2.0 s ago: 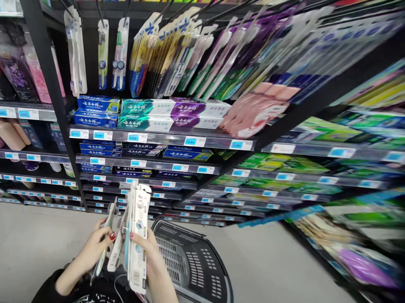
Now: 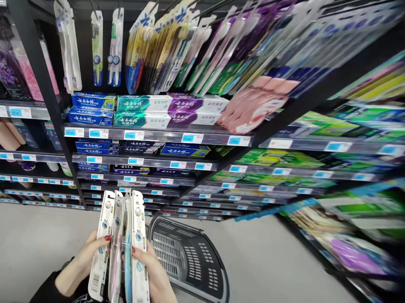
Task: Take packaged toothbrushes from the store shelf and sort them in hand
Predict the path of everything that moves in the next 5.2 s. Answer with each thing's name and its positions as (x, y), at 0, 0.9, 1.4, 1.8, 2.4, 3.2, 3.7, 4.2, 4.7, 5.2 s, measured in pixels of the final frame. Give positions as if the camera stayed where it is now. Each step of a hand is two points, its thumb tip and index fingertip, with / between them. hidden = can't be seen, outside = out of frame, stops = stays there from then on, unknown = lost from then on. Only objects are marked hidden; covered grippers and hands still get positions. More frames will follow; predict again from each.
left hand: (111, 234)/(111, 230) (112, 225)/(112, 228) (113, 224)/(113, 223) (113, 225)/(115, 220) (110, 224)/(111, 213) (112, 225)/(114, 221) (113, 232)/(114, 224) (108, 227)/(108, 212) (117, 243)/(116, 217) (117, 243)/(114, 215)
right hand: (130, 248)/(131, 235) (127, 239)/(127, 227) (130, 239)/(129, 234) (128, 235)/(127, 228) (125, 234)/(123, 228) (120, 239)/(121, 224) (115, 242)/(118, 230) (117, 243)/(125, 232) (126, 239)/(127, 235) (135, 230)/(131, 224)

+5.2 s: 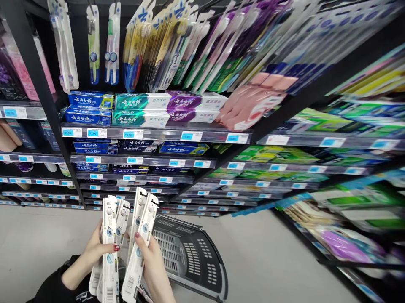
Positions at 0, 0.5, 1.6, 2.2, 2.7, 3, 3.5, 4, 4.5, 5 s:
bunch of packaged toothbrushes: (120, 248) (116, 249) (112, 248) (110, 245) (105, 241) (102, 241) (107, 247) (111, 248) (114, 249) (115, 251)
left hand: (118, 245)/(114, 215) (116, 242)/(111, 218) (113, 240)/(113, 227) (113, 242)/(113, 228) (104, 233)/(115, 228) (100, 234)/(114, 229) (98, 251)/(118, 251) (101, 256)/(121, 249) (102, 263)/(124, 240) (103, 270)/(127, 256)
right hand: (136, 231)/(131, 224) (125, 236)/(121, 229) (115, 233)/(119, 219) (118, 230)/(116, 219) (149, 224)/(139, 220) (149, 222)/(140, 222) (135, 202)/(136, 203) (135, 201)/(129, 203) (145, 249)/(137, 227) (162, 226)/(153, 220)

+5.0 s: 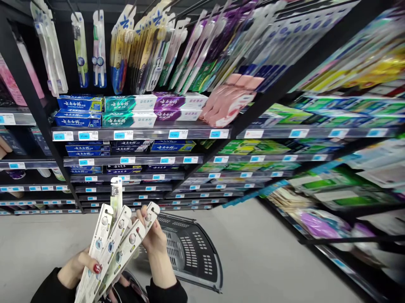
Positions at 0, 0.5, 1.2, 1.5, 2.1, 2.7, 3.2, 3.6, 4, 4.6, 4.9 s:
bunch of packaged toothbrushes: (111, 252) (114, 256) (122, 265) (124, 265) (115, 253) (107, 246) (105, 244) (107, 246) stops
right hand: (154, 222)/(146, 218) (152, 187)/(158, 193) (130, 202)/(129, 200) (128, 205)/(126, 202) (125, 210)/(120, 208) (134, 253)/(127, 224) (129, 238)/(124, 219) (139, 233)/(135, 217) (147, 237)/(141, 214) (120, 230)/(128, 220) (119, 234)/(131, 226)

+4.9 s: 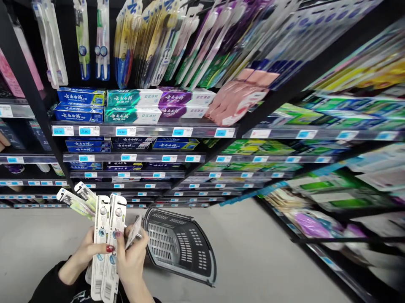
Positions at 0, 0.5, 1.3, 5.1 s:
bunch of packaged toothbrushes: (106, 244) (103, 244) (114, 252) (188, 232)
left hand: (112, 248)/(113, 231) (106, 251)/(112, 236) (114, 273)/(130, 242) (186, 214)/(182, 215)
right hand: (119, 232)/(131, 224) (140, 231)/(134, 224) (121, 216)/(118, 210) (191, 218)/(187, 217)

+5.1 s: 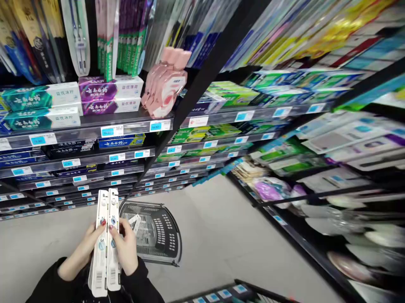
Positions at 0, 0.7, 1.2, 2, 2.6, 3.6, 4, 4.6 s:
bunch of packaged toothbrushes: (106, 242) (83, 241) (83, 244) (82, 247) (80, 235) (92, 230) (93, 231) (106, 231)
left hand: (106, 222)/(108, 221) (85, 219)/(92, 219) (81, 227)/(91, 229) (88, 234)/(94, 227) (83, 221)/(88, 225) (89, 223)/(95, 221) (88, 221)/(92, 222) (72, 207)/(84, 207)
right hand: (112, 226)/(112, 223) (114, 220)/(114, 211) (98, 225)/(109, 218) (90, 230)/(92, 230) (124, 210)/(125, 211) (102, 218)/(112, 200) (102, 218)/(103, 208) unknown

